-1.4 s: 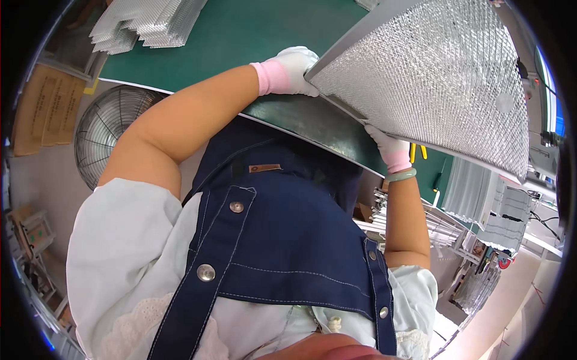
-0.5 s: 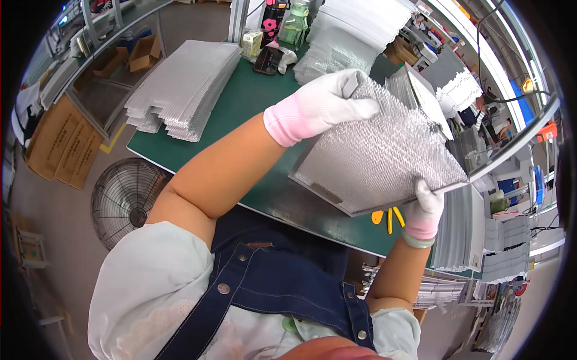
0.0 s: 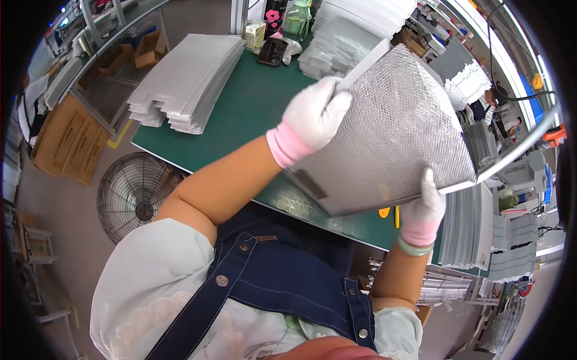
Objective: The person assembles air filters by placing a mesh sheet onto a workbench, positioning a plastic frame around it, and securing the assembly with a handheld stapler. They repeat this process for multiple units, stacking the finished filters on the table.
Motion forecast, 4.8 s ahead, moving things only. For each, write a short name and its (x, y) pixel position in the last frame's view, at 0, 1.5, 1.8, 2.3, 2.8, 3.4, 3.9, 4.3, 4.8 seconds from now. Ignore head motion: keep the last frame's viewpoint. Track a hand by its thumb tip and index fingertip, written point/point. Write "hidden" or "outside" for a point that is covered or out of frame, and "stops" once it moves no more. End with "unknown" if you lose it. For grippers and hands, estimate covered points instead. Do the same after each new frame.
metal-framed mesh filter: (383, 139) (309, 204) (400, 155) (396, 174) (346, 269) (372, 129) (379, 129) (376, 125) (351, 192)
left hand: (352, 97)/(348, 86) (323, 146)/(314, 139) (355, 94)/(345, 93) (352, 177)/(359, 160) (299, 228)/(313, 213) (366, 81)/(355, 78) (359, 74)/(359, 67) (362, 72)/(363, 58) (348, 145)/(347, 130)
right hand: (418, 175)/(438, 153) (392, 302)/(395, 274) (438, 231)/(430, 201) (386, 200)/(392, 179) (352, 213)/(349, 202) (447, 133)/(447, 131) (441, 134)/(472, 110) (433, 124)/(442, 96) (407, 179)/(409, 162)

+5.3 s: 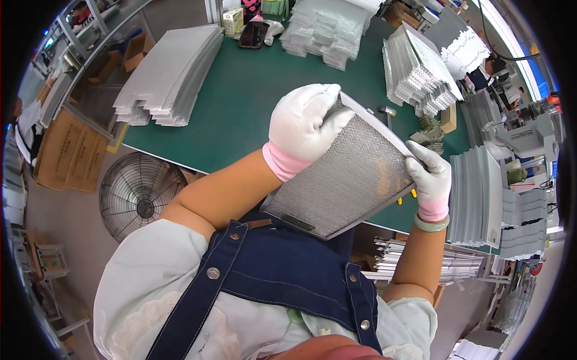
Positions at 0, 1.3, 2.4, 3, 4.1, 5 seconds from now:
metal-framed mesh filter: (343, 175) (330, 186) (367, 116) (378, 115) stops
small black-handled mallet: (389, 122) (389, 122) (389, 122) (435, 143) (460, 198) (403, 160)
left hand: (346, 113)/(340, 90) (321, 149)/(307, 108) (383, 197)/(387, 180) (398, 188)/(401, 172) (393, 195)/(395, 173) (398, 191)/(399, 171)
right hand: (405, 163)/(407, 144) (370, 148)/(376, 133) (396, 161)/(407, 159) (408, 152)/(413, 150) (449, 229)/(452, 200) unknown

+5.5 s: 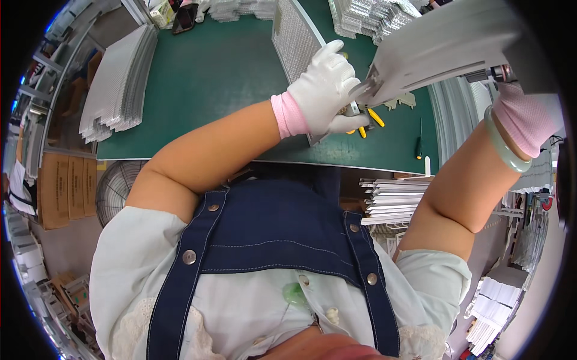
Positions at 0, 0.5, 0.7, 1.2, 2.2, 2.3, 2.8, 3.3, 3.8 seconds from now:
metal-framed mesh filter: (302, 54) (301, 52) (298, 54) (301, 54) (301, 52) (301, 51) (296, 55) (248, 122) (339, 181)
orange power screwdriver with gray feeder: hidden (448, 49) (428, 36) (425, 32) (403, 27) (403, 26) (450, 25) (500, 78) (434, 90)
left hand: (363, 124)/(347, 95) (363, 125)/(351, 96) (359, 119)/(373, 93) (363, 116)/(372, 90) (370, 117)/(371, 90) (372, 117)/(373, 90) (343, 127)/(357, 102) (235, 77)/(216, 67) (299, 178)/(300, 161)

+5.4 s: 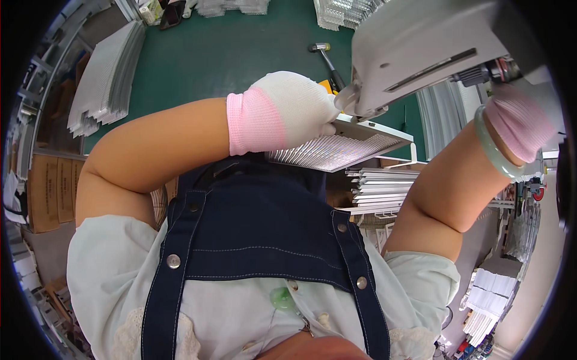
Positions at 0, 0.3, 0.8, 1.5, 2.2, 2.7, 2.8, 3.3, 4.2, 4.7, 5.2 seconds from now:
metal-framed mesh filter: (338, 147) (335, 146) (331, 146) (327, 147) (258, 70) (244, 87) (243, 85) (168, 59) (197, 39) (314, 71) (473, 110)
small black-handled mallet: (332, 71) (332, 71) (332, 71) (332, 71) (332, 71) (332, 71) (332, 71) (312, 27) (275, 11) (285, 32) (296, 55)
orange power screwdriver with gray feeder: (437, 52) (441, 51) (407, 26) (433, 35) (459, 17) outside stops
left hand: (319, 133)/(327, 108) (322, 130)/(327, 108) (330, 125)/(321, 109) (332, 123)/(329, 109) (196, 126)/(209, 107) (241, 154)/(254, 130) (241, 152)/(253, 131) (168, 100)/(137, 69) (196, 104)/(206, 97) (275, 132)/(285, 87) (212, 127)/(214, 106)

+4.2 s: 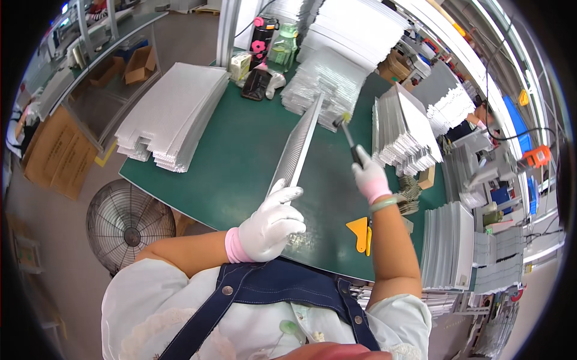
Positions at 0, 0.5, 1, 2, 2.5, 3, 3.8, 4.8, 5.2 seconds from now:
metal-framed mesh filter: (296, 157) (369, 219) (465, 242) stops
small black-handled mallet: (351, 144) (353, 168) (354, 193) stops
notched silver mesh sheet: hidden hidden hidden hidden (169, 114) (172, 105) (289, 187) (297, 195) (297, 195)
left hand: (282, 224)/(300, 230) (333, 265)/(353, 236) (273, 235)/(281, 218) (215, 206)/(216, 184) (117, 146)/(105, 131) (129, 134)/(121, 120) (258, 234)/(241, 211) (309, 63)/(295, 57) (310, 61)/(300, 54)
right hand: (353, 166)/(358, 149) (401, 249)/(395, 249) (478, 281)/(475, 277) (395, 266)/(411, 260) (327, 253)/(342, 237) (342, 244)/(353, 234) (348, 221)/(360, 209) (344, 82)/(357, 90) (344, 81)/(356, 92)

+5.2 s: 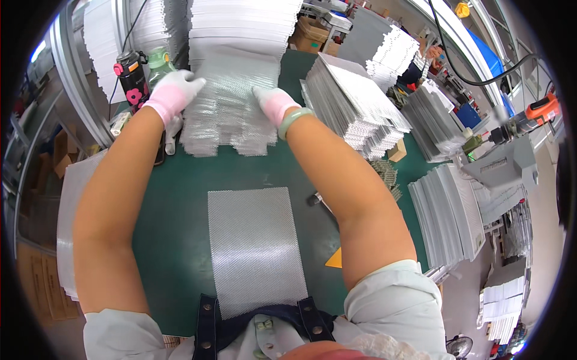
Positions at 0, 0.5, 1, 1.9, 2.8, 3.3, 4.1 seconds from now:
crinkled notched silver mesh sheet: (230, 92) (235, 97) (230, 96) (275, 149) (258, 264) (259, 260) (259, 253)
notched silver mesh sheet: (362, 92) (362, 92) (362, 92) (362, 92) (362, 92) (362, 92) (356, 80)
left hand: (201, 82)/(190, 77) (210, 87)/(192, 90) (217, 69)/(210, 56) (218, 155)/(206, 140) (235, 298)/(215, 286) (233, 302)/(229, 279) (241, 309)/(230, 283)
right hand: (256, 85)/(278, 89) (268, 80)/(286, 76) (263, 77)/(274, 76) (355, 157)/(357, 137) (293, 283)/(309, 258) (297, 290)/(308, 266) (364, 96)/(377, 96)

